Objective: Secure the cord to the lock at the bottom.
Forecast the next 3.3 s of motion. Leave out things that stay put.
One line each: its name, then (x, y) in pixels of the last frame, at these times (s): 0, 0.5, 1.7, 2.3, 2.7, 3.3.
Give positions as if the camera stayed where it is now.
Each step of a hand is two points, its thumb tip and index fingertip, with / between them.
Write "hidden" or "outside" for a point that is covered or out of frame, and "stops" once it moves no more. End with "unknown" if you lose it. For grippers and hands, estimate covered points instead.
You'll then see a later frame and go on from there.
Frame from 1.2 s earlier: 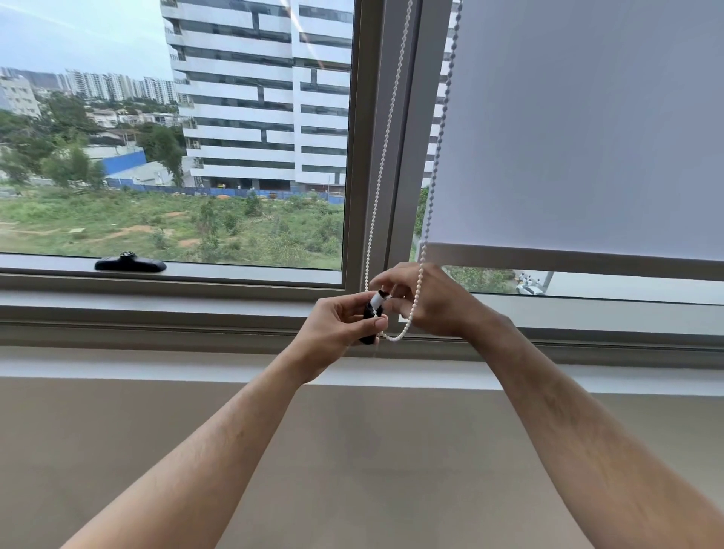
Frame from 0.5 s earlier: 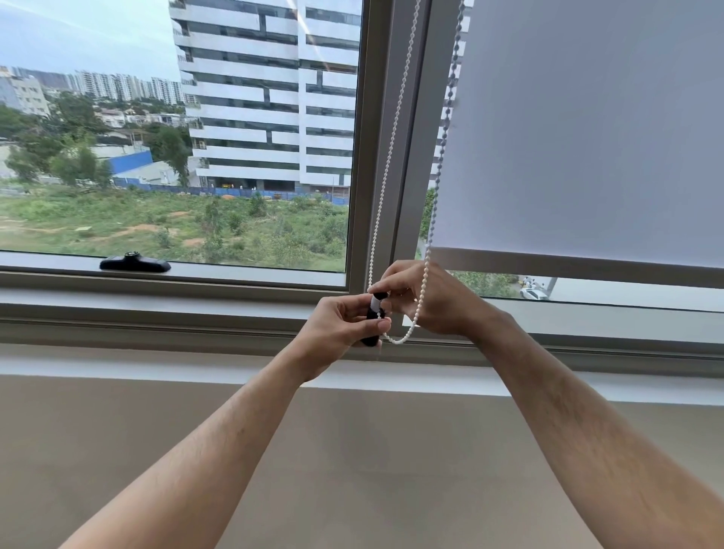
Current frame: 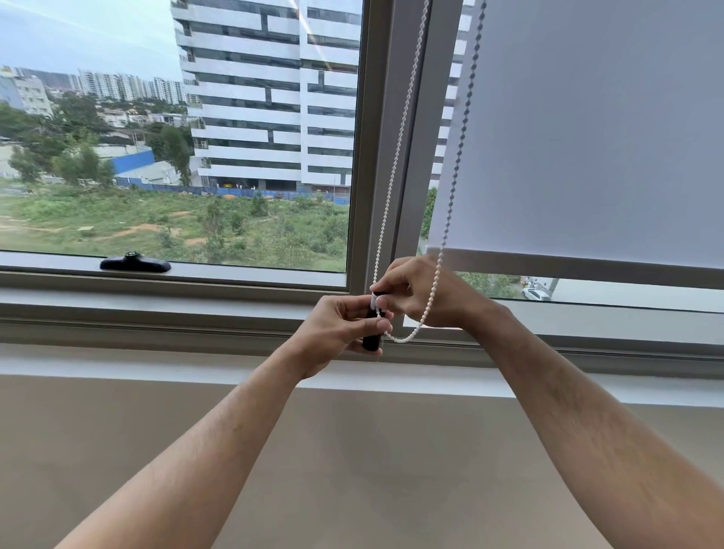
white beaded blind cord: (417, 204) (437, 205) (426, 205) (432, 207) (437, 209) (389, 215)
black and white cord lock: (372, 323) (369, 321) (367, 329) (373, 333) (376, 341) (380, 369)
right hand: (377, 300)/(370, 293) (374, 296)/(364, 287) (373, 307)/(372, 304) (386, 335)/(387, 328) (364, 364)/(373, 322) (368, 392)/(373, 368)

